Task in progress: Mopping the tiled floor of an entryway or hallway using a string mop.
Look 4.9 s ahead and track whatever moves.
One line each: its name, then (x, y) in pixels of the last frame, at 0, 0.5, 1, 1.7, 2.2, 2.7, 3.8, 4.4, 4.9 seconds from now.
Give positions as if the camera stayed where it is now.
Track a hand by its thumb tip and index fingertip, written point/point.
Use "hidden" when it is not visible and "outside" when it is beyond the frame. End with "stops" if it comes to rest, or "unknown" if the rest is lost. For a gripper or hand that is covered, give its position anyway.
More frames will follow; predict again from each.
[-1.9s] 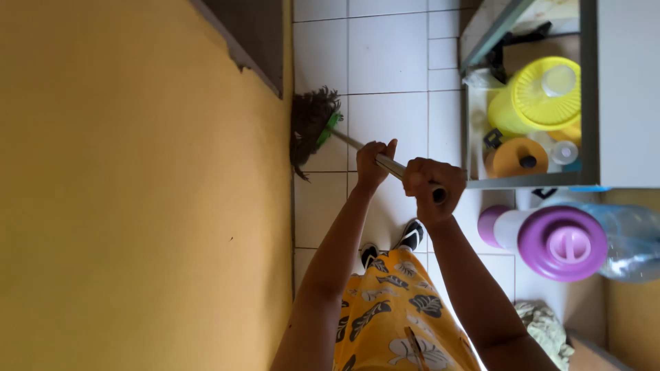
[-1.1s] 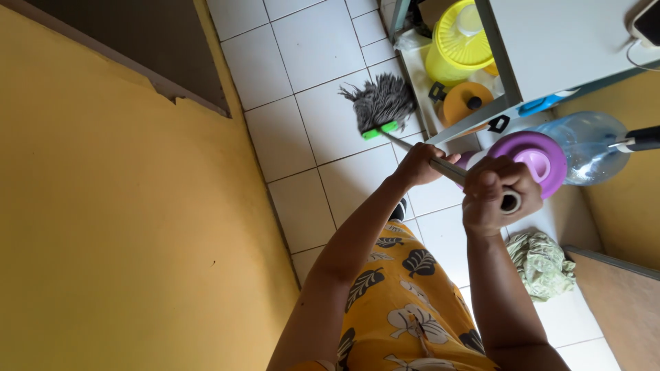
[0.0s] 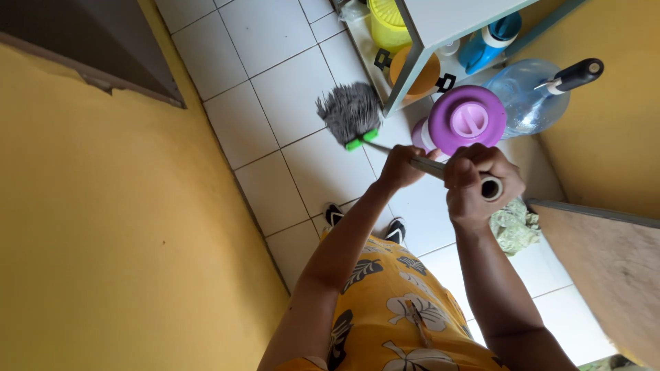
string mop with grey head and metal handle: (351, 115) (355, 120) (375, 162) (504, 204) (618, 194) (612, 181) (654, 157) (647, 157) (648, 169)
yellow and brown wooden door: (608, 270) (608, 270) (608, 270) (608, 270) (608, 270) (608, 270) outside outside outside
left hand: (440, 153)/(419, 168) (422, 154)/(406, 168) (456, 170)/(443, 184) (545, 242)/(530, 240) (629, 229)/(617, 228) outside outside outside outside
right hand: (469, 159)/(465, 180) (454, 200)/(456, 214) (521, 166)/(521, 191) (624, 265)/(612, 282) outside outside outside (659, 256)/outside (618, 289)/(635, 305)

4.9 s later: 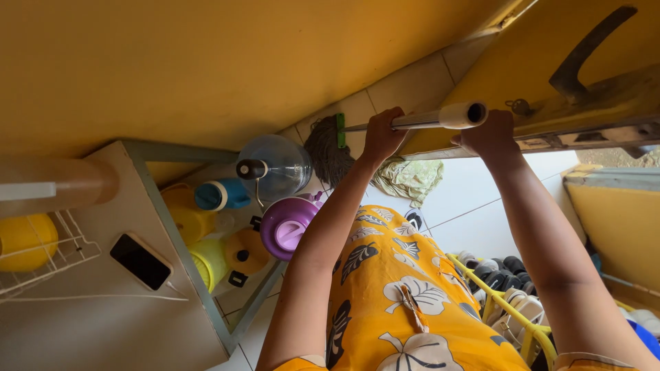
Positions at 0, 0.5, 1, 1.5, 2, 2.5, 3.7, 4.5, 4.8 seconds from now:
string mop with grey head and metal handle: (329, 146) (347, 145) (366, 148) (404, 150) (492, 70) (493, 88) (521, 44) (438, 95) (432, 100)
yellow and brown wooden door: (547, 88) (583, 113) (616, 131) (529, 105) stops
left hand: (413, 119)/(403, 121) (447, 130)/(429, 142) (459, 144)/(440, 154) (487, 153)/(470, 165) (531, 130)/(517, 136) (541, 148)/(520, 156) (534, 129)/(514, 136) (498, 141)/(482, 157) (486, 138)/(474, 156)
right hand: (446, 141)/(462, 126) (474, 165)/(493, 150) (513, 174)/(530, 174) (635, 212)/(565, 193) (570, 205)/(551, 179) (634, 171)/(636, 177) (572, 167)/(570, 173) (623, 178)/(618, 183) (583, 188)/(582, 184)

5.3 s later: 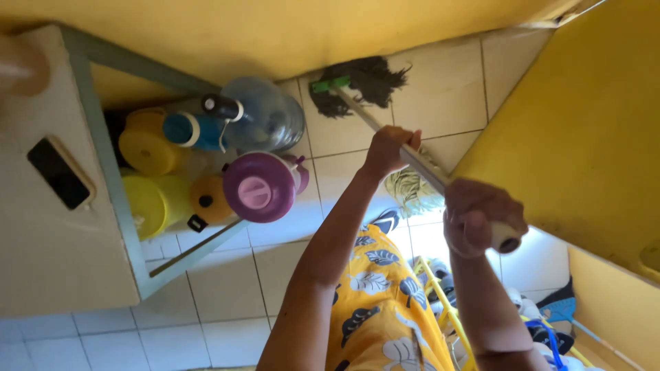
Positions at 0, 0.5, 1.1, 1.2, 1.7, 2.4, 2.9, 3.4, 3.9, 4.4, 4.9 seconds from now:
string mop with grey head and metal handle: (354, 83) (297, 171) (302, 210) (297, 219) (280, 248) (260, 250) (262, 241) (268, 231) (277, 230) (306, 207) (307, 192)
purple and white thermos jug: (261, 185) (261, 185) (261, 185) (261, 185) (261, 185) (273, 171) (280, 167) (281, 171) (299, 172) (349, 147) (394, 101)
left hand: (421, 133)/(407, 149) (384, 159)/(379, 176) (278, 191)/(280, 193) (261, 203)/(267, 209) (246, 235)/(254, 245) (225, 231)/(236, 241) (236, 224)/(231, 219) (243, 217)/(242, 214) (245, 216)/(255, 226) (290, 186)/(291, 190) (327, 148)/(327, 151)
right hand: (475, 219)/(474, 220) (389, 178)/(398, 188) (233, 196)/(229, 192) (257, 171)/(261, 173) (292, 200)/(301, 194) (293, 199)/(310, 180) (289, 183)/(323, 162) (288, 178)/(323, 158) (308, 180)/(344, 165) (354, 158)/(392, 147) (397, 112)/(438, 116)

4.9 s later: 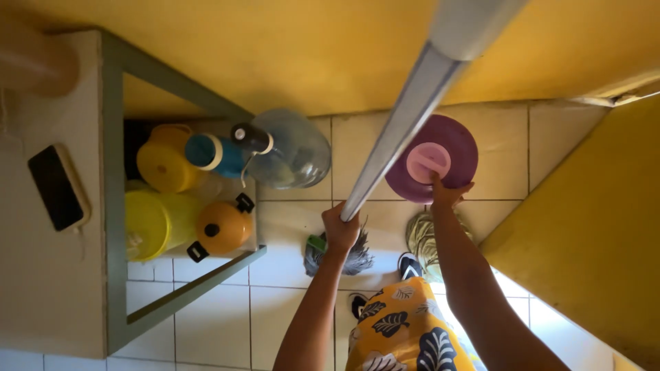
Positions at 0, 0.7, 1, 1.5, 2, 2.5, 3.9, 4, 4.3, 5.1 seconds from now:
string mop with grey head and metal handle: (326, 253) (322, 258) (304, 289) (313, 229) (313, 190) (278, 296) (226, 318) (242, 327) (319, 321) (382, 302)
purple and white thermos jug: (431, 160) (422, 184) stops
left hand: (356, 206)/(355, 209) (361, 198)/(361, 200) (375, 191)/(374, 195) (423, 120)/(407, 141) (420, 186)/(414, 195) (386, 247)/(376, 258) (340, 260)/(341, 277) (357, 263)/(358, 278) (423, 268)/(419, 281) (520, 312)/(506, 322)
right hand: (432, 172)/(476, 183) (430, 130)/(420, 103) (415, 168)/(389, 138) unknown

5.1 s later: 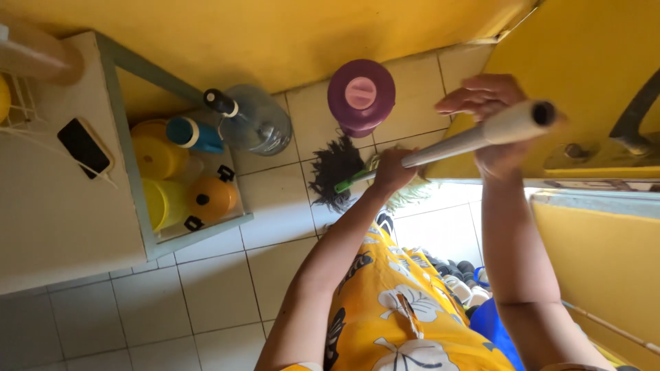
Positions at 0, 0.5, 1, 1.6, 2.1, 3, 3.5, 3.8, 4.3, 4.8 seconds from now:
string mop with grey head and metal handle: (338, 173) (367, 155) (402, 114) (377, 94) (352, 101) (368, 142) (386, 146) (378, 143) (364, 146) (357, 149)
yellow and brown wooden door: (577, 88) (577, 88) (577, 88) (577, 88) (577, 88) (577, 88) (641, 139) (607, 113) (528, 74) (432, 65)
left hand: (421, 150)/(417, 163) (468, 123)/(465, 128) (458, 104)/(453, 116) (395, 113)/(394, 112) (359, 120)/(360, 122) (437, 159)/(421, 171) (445, 177)/(425, 184) (433, 175)/(418, 185) (398, 175)/(389, 187) (384, 167)/(377, 181)
right hand: (544, 129)/(472, 84) (544, 97)/(549, 91) (479, 110)/(485, 117) (371, 102)/(377, 104) (326, 105)/(333, 110) (531, 80)/(562, 58) (557, 95)/(562, 108) (510, 84)/(521, 105) (524, 78)/(565, 85) (456, 20)/(481, 0)

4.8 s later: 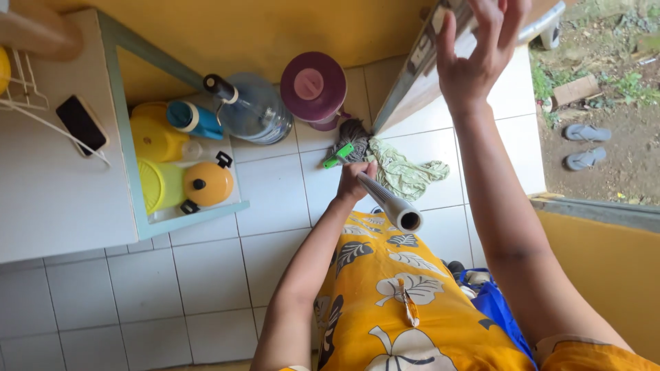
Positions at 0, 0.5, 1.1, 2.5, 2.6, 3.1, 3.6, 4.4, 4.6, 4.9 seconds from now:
string mop with grey head and metal handle: (351, 142) (339, 133) (333, 123) (330, 122) (331, 125) (313, 143) (254, 236) (225, 326) (262, 365) outside
yellow and brown wooden door: (428, 62) (465, 19) outside outside outside stops
left hand: (376, 161)/(368, 176) (368, 142)/(359, 156) (370, 112)/(364, 126) (358, 99)/(356, 115) (357, 98)/(355, 114) (344, 117)/(349, 130) (298, 185)/(311, 193) (263, 248)/(277, 256) (279, 270)/(294, 272) (289, 292)/(302, 289)
right hand: (448, 16)/outside outside outside outside outside (378, 101)/(374, 108) (339, 194)/(337, 194) (299, 261)/(292, 264) (261, 251)/(267, 263) (258, 250)/(273, 259)

